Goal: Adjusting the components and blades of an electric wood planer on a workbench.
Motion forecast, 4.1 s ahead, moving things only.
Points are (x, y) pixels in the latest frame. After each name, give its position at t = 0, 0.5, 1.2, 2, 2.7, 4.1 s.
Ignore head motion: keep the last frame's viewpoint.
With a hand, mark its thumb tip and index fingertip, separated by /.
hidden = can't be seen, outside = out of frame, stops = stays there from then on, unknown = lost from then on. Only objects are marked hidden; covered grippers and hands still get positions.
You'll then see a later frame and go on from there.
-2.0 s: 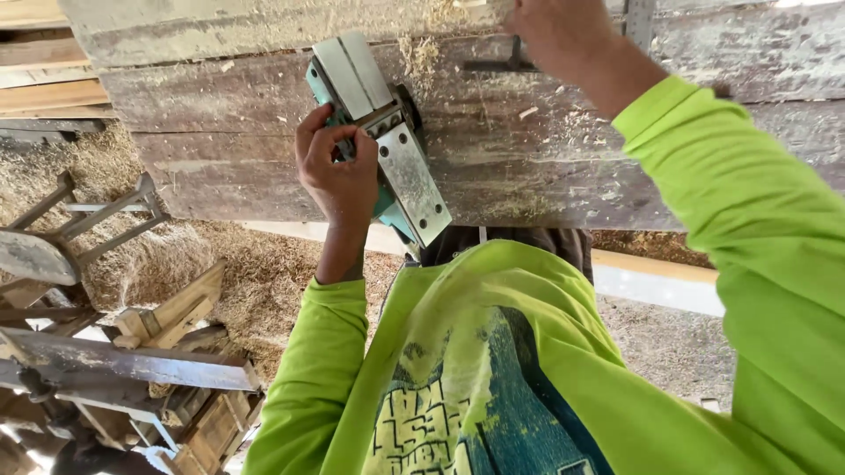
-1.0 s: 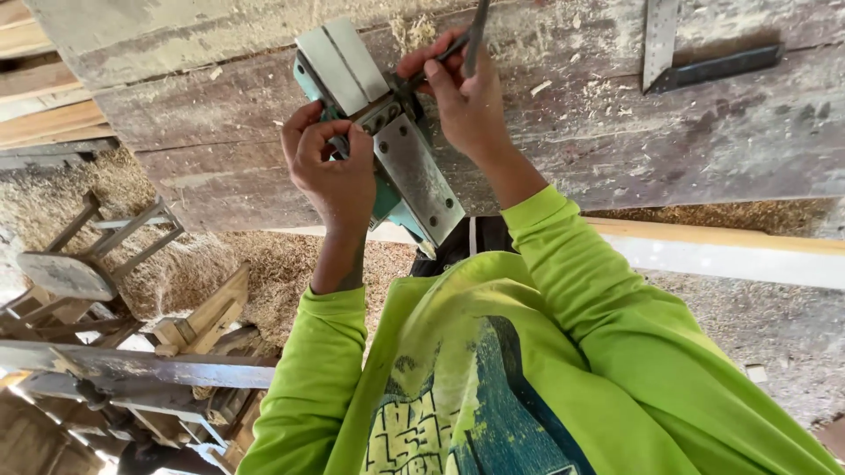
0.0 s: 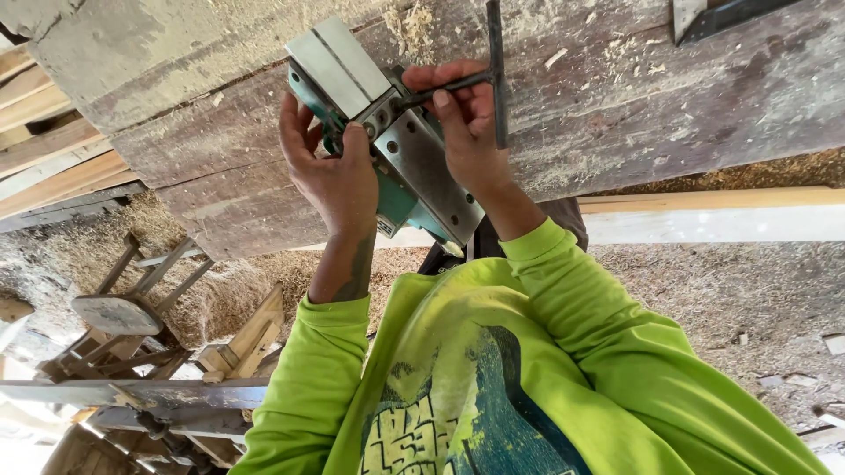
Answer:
teal electric planer: (385, 135) (381, 134) (385, 140) (375, 142) (380, 144) (373, 178)
black T-handle wrench: (465, 83) (460, 78) (448, 77) (395, 96) (500, 79) (378, 91)
left hand: (350, 131)/(282, 92) (347, 127)/(287, 87) (347, 129)/(295, 92) (346, 136)/(295, 105) (358, 146)/(285, 110) (340, 161)/(277, 159)
right hand: (437, 96)/(442, 80) (421, 82)/(437, 74) (411, 82)/(401, 68) (376, 112)/(369, 86) (495, 95)/(501, 82) (372, 125)/(373, 112)

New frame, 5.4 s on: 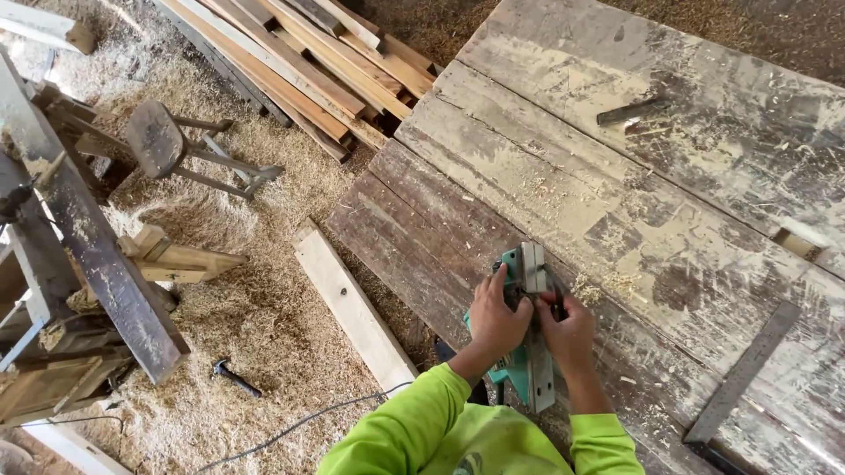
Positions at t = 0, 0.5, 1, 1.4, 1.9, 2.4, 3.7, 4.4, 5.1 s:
black T-handle wrench: (556, 300) (598, 295) (592, 301) (580, 307) (576, 296) (576, 303) (577, 300) (579, 298) (622, 301)
left hand: (525, 301)/(498, 264) (522, 314)/(502, 278) (521, 308)/(496, 273) (521, 307)/(496, 270) (513, 306)/(483, 273) (519, 308)/(489, 273) (518, 309)/(490, 274) (517, 309)/(489, 273) (521, 325)/(496, 287)
right hand: (538, 300)/(545, 292) (585, 311)/(581, 305) (576, 297)/(579, 294) (553, 305)/(559, 297) (551, 300)/(552, 288) (553, 290)/(569, 288) (559, 293)/(563, 291) (555, 289)/(557, 280) (616, 316)/(615, 306)

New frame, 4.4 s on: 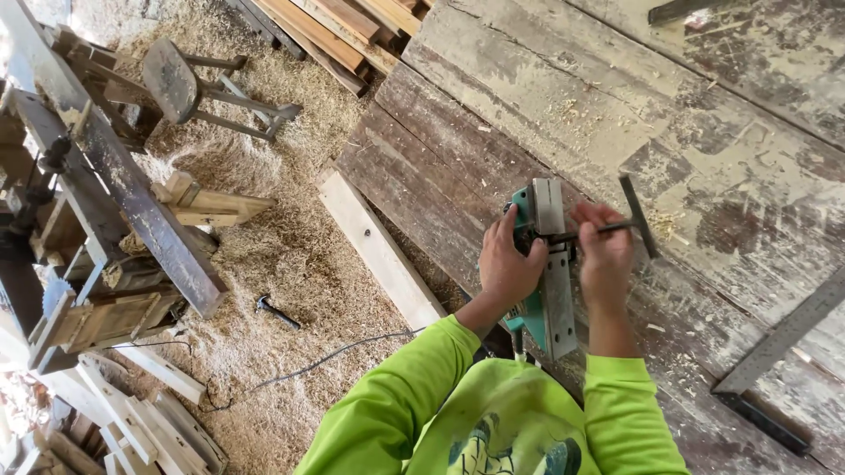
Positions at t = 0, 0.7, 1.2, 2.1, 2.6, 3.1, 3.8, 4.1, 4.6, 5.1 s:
teal electric planer: (545, 269) (545, 269) (547, 260) (546, 265) (547, 267) (550, 262) stops
black T-handle wrench: (609, 228) (663, 231) (646, 258) stops
metal try square with black handle: (776, 340) (776, 340) (812, 305) (660, 270) (735, 247) (710, 212) (696, 225) (660, 207) (681, 230) (669, 224)
left hand: (537, 242)/(507, 204) (541, 259)/(515, 219) (539, 242)/(511, 201) (548, 238)/(521, 200) (547, 237)/(522, 199) (553, 250)/(532, 209) (544, 241)/(527, 199) stops
right hand: (582, 220)/(585, 209) (652, 248)/(652, 237) (731, 360)/(777, 366) (640, 299)/(650, 301) (643, 277)/(652, 277) (599, 254)/(607, 268) (609, 235)/(609, 245) (597, 234)/(595, 243) (630, 235)/(631, 260) (613, 235)/(623, 255)

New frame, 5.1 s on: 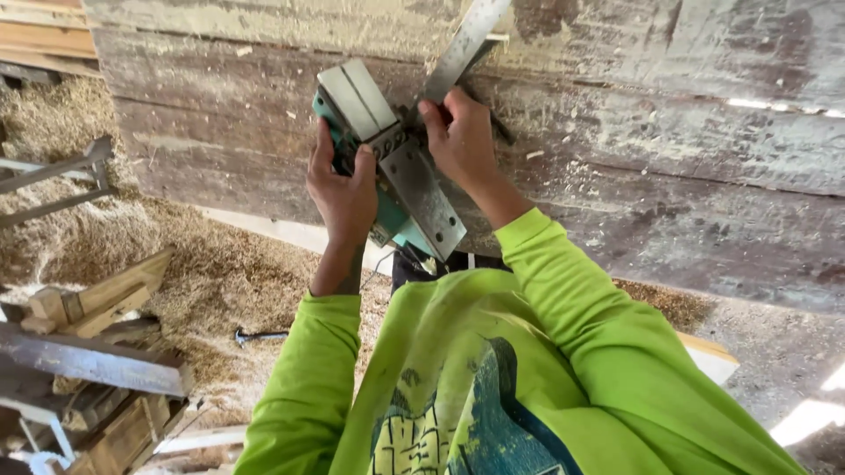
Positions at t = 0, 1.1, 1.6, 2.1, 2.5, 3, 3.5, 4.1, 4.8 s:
metal try square with black handle: (457, 55) (465, 53) (463, 53) (457, 55) (405, 118) (409, 124) (389, 147) (404, 118) (419, 92)
right hand: (425, 99)/(449, 113) (423, 94)/(446, 114) (418, 100)/(444, 122) (420, 119)/(436, 133) (455, 213)/(441, 140) (459, 214)/(445, 141) (442, 232)/(425, 157) (448, 218)/(438, 146) (397, 121)/(417, 126)

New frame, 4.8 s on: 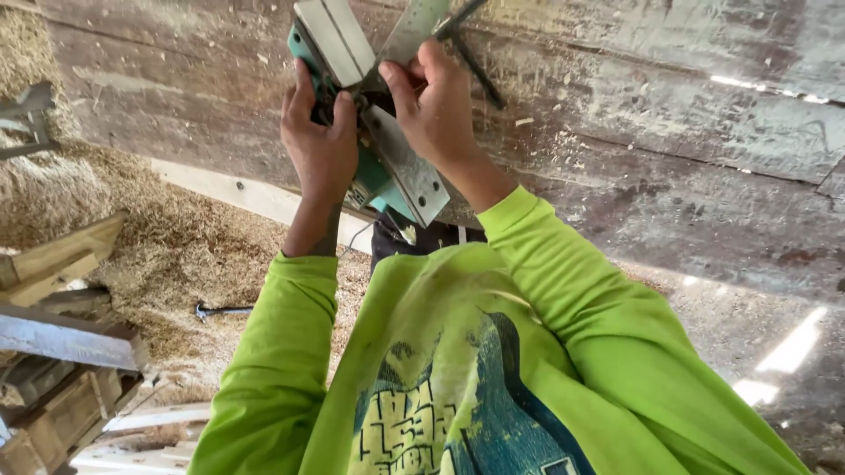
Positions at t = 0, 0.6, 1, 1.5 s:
metal try square with black handle: (409, 33) (419, 22) (462, 11) (442, 25)
right hand: (383, 65)/(405, 73) (388, 63)/(397, 68) (406, 48)/(412, 53) (414, 50)/(421, 53)

